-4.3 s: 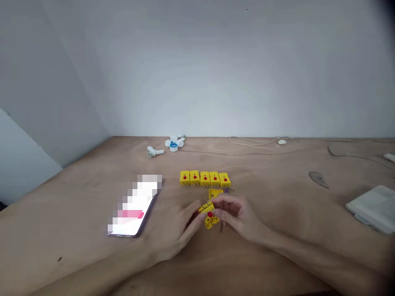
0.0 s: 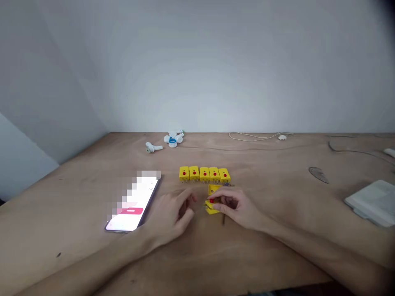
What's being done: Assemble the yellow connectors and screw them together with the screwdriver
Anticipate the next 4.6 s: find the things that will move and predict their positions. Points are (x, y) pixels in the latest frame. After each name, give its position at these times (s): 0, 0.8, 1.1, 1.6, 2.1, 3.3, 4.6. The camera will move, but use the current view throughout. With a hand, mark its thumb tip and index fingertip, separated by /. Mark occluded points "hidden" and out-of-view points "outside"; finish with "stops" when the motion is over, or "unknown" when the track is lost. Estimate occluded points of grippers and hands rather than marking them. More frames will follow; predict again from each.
left hand: (189, 209)/(194, 208) (208, 216)/(202, 205) (207, 212)/(205, 203) (205, 214)/(206, 201) (206, 214)/(208, 204) (199, 210)/(204, 215) (198, 209)/(203, 215)
right hand: (212, 206)/(208, 202) (210, 212)/(210, 205) (210, 212)/(208, 203) (210, 214)/(208, 201) (210, 212)/(207, 201) (213, 209)/(209, 203) (212, 209)/(209, 203)

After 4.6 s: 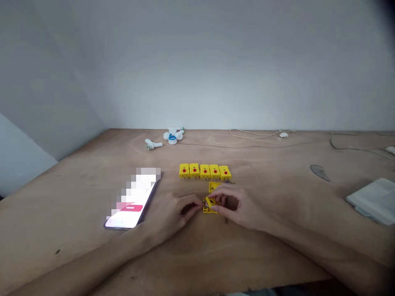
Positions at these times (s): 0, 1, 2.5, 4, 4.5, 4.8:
yellow connector body with red button and prongs: (210, 208) (209, 208) (211, 206) (213, 207) (217, 190) (218, 188)
small yellow cover plate with holes: (210, 202) (209, 203) (210, 202) (210, 204) (220, 189) (221, 186)
left hand: (198, 206)/(203, 212) (201, 208)/(205, 213) (195, 212)/(201, 211) (191, 195)/(194, 200) (193, 190)/(194, 198) (195, 192)/(196, 201)
right hand: (212, 207)/(209, 201) (213, 208)/(208, 200) (210, 209)/(206, 200) (210, 213)/(204, 204) (215, 197)/(213, 183) (216, 195)/(221, 182)

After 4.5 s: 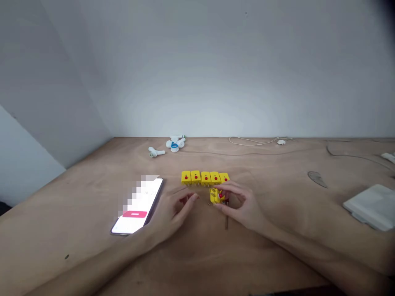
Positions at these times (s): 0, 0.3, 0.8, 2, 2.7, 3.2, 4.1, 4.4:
yellow connector body with red button and prongs: (218, 197) (219, 195) (217, 199) (209, 208) (200, 209) (200, 210) (205, 214) (205, 213)
small yellow cover plate with holes: (221, 196) (222, 193) (218, 202) (209, 212) (198, 205) (199, 207) (201, 211) (201, 211)
left hand: (196, 196)/(197, 204) (197, 198)/(198, 208) (200, 204)/(203, 207) (200, 213)/(206, 208) (194, 196)/(194, 200) (191, 210)/(208, 203) (202, 219)/(204, 210) (202, 218)/(204, 210)
right hand: (216, 204)/(215, 190) (217, 201)/(222, 188) (215, 207)/(216, 195) (216, 214)/(213, 207) (217, 207)/(214, 207) (208, 239)/(195, 234) (217, 218)/(217, 218) (216, 219)/(211, 212)

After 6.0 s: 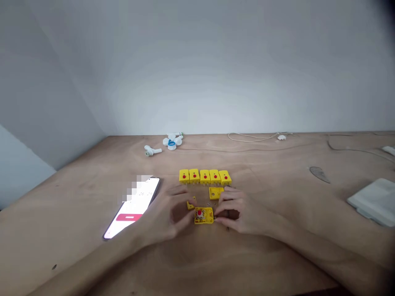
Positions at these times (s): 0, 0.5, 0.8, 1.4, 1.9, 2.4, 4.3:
right hand: (217, 221)/(217, 220) (218, 216)/(219, 218) (219, 219)/(218, 221) (215, 215)/(211, 214) (212, 215)/(209, 217) (208, 215)/(207, 219) (219, 226)/(209, 227)

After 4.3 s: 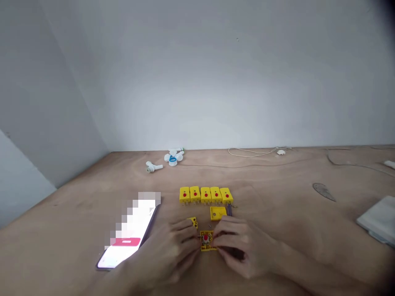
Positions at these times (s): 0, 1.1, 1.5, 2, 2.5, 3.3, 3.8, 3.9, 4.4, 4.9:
yellow connector body with red button and prongs: (209, 240) (207, 239) (207, 236) (205, 229) (208, 228) (207, 226) (208, 223) (209, 222) (210, 217) (208, 218)
small yellow cover plate with holes: (193, 223) (193, 226) (190, 220) (199, 218) (204, 226) (203, 225) (204, 222) (205, 221) (207, 215) (205, 217)
left hand: (201, 249)/(204, 255) (188, 231)/(199, 223) (186, 224)/(195, 216) (195, 224)/(201, 213) (201, 234)/(206, 227) (202, 233)/(206, 224) (202, 230)/(207, 219) (202, 227)/(208, 217) (206, 221)/(210, 214) (202, 223)/(206, 214)
right hand: (223, 252)/(211, 253) (218, 250)/(210, 251) (215, 245)/(209, 245) (212, 235)/(209, 235) (215, 235)/(220, 234) (213, 231)/(209, 224) (215, 230)/(211, 222) (215, 229)/(212, 223) (216, 224)/(214, 218) (215, 225)/(211, 219)

